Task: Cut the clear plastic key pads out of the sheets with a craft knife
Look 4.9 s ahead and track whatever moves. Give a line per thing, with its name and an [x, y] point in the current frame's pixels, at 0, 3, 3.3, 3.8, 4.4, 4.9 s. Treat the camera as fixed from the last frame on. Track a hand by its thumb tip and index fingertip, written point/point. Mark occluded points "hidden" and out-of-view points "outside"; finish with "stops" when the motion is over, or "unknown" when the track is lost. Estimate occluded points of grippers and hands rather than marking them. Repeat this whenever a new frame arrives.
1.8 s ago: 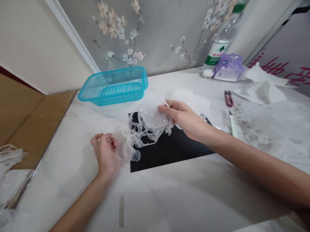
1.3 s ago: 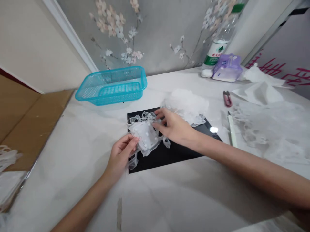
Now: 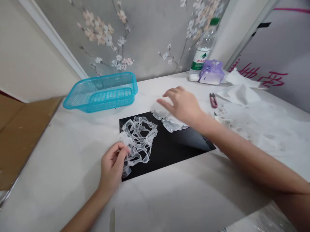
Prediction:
white craft knife: hidden hidden [212, 172] [208, 161] [191, 157] hidden
clear plastic sheet of key pads: hidden [152, 222] [161, 217] [138, 179] [162, 190] [164, 213]
left hand: [125, 147]/[126, 157] [129, 190]/[127, 183] [117, 202]/[113, 185] [50, 188]/[78, 159] [122, 179]/[123, 166] [55, 215]/[74, 171]

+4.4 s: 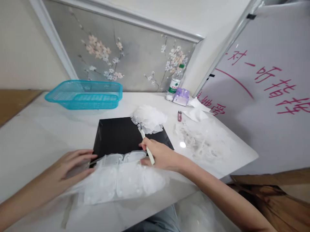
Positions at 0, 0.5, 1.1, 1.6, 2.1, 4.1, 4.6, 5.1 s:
white craft knife: [147, 148] [166, 126] [144, 152] [162, 148] hidden [152, 132] [130, 134] [136, 134]
clear plastic sheet of key pads: [124, 177] [114, 159] [106, 175] [97, 211] hidden [102, 210] [107, 176] [110, 168]
left hand: [90, 168]/[94, 160] [47, 152]/[59, 137] [67, 167]/[71, 154] outside unknown
right hand: [142, 163]/[144, 152] [158, 136]/[161, 142] [135, 155]/[141, 154] [147, 152]/[156, 150] [222, 101]/[258, 96] [139, 127]/[147, 129] [128, 132]/[125, 132] [133, 139]/[132, 137]

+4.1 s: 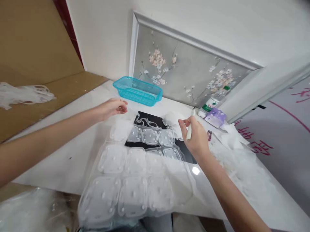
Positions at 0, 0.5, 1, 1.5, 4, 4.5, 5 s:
white craft knife: [189, 129] [165, 126] [171, 128] [172, 135] [209, 125] [175, 132] [173, 135]
clear plastic sheet of key pads: [136, 169] [141, 149] [142, 145] [144, 146] [143, 142] [142, 148] [141, 148]
right hand: [180, 121]/[185, 125] [164, 123]/[161, 123] [166, 130]/[167, 128] [165, 138]/[163, 136] [216, 114]/[188, 124] [168, 136]/[168, 131] [164, 139]/[163, 134]

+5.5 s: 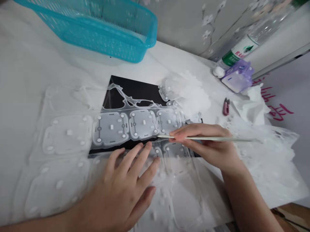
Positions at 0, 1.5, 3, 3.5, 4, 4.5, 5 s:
white craft knife: [203, 139] [216, 126] [224, 129] [231, 123] [229, 120] [225, 120] [226, 123]
clear plastic sheet of key pads: [119, 171] [120, 162] [145, 149] [146, 154] [144, 157] stops
left hand: [156, 185]/[160, 161] [147, 168]/[148, 137] [166, 154]/[170, 130] [168, 154]/[169, 132] [169, 154]/[167, 133] stops
right hand: [179, 141]/[174, 140] [195, 114]/[198, 129] [201, 121]/[219, 136] [204, 120]/[220, 133] [204, 115]/[213, 127] [206, 114]/[215, 127] [204, 115]/[211, 128]

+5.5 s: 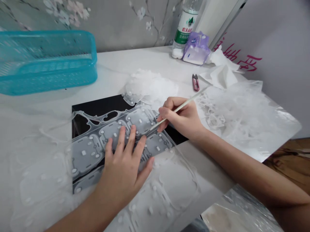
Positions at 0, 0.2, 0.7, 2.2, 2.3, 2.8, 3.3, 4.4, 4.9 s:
clear plastic sheet of key pads: [111, 176] [111, 176] [111, 176] [152, 176] stops
large bunch of clear key pads: [146, 88] [146, 88] [146, 88] [154, 99] [154, 97] [155, 95] [151, 93] [9, 58] [9, 58]
small bunch of clear key pads: hidden hidden hidden hidden hidden [196, 79] [196, 79] [196, 79] [182, 83]
left hand: [151, 157]/[145, 138] [150, 157]/[144, 138] [151, 157]/[147, 136] [156, 117]/[164, 80] [154, 112]/[164, 83] [151, 104]/[162, 81] [143, 94]/[158, 82] [34, 18]/[32, 15] [177, 100]/[175, 82]
right hand: [158, 111]/[168, 120] [157, 110]/[167, 119] [159, 112]/[171, 121] [179, 99]/[180, 104] [179, 99]/[180, 104] [178, 100]/[179, 105] [177, 101]/[180, 106] unknown

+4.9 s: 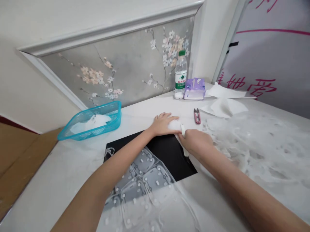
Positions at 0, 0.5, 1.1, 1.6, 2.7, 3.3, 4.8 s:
white craft knife: [184, 139] [185, 140] [185, 143] [182, 135] [180, 123] [185, 129] [179, 137]
clear plastic sheet of key pads: [140, 195] [140, 195] [140, 195] [126, 206] [144, 174] [143, 171] [138, 176]
small bunch of clear key pads: [174, 125] [170, 123] [98, 121] [102, 122] stops
left hand: [182, 134]/[180, 118] [173, 123]/[171, 119] [100, 113]/[96, 108] [139, 144]/[134, 140] [159, 124]/[163, 120] [155, 157]/[161, 145] [147, 154]/[149, 158]
right hand: [181, 133]/[187, 139] [180, 135]/[187, 140] [182, 137]/[188, 143] [183, 131]/[187, 140] [177, 127]/[180, 126] [176, 132]/[183, 134] [173, 142]/[177, 145]

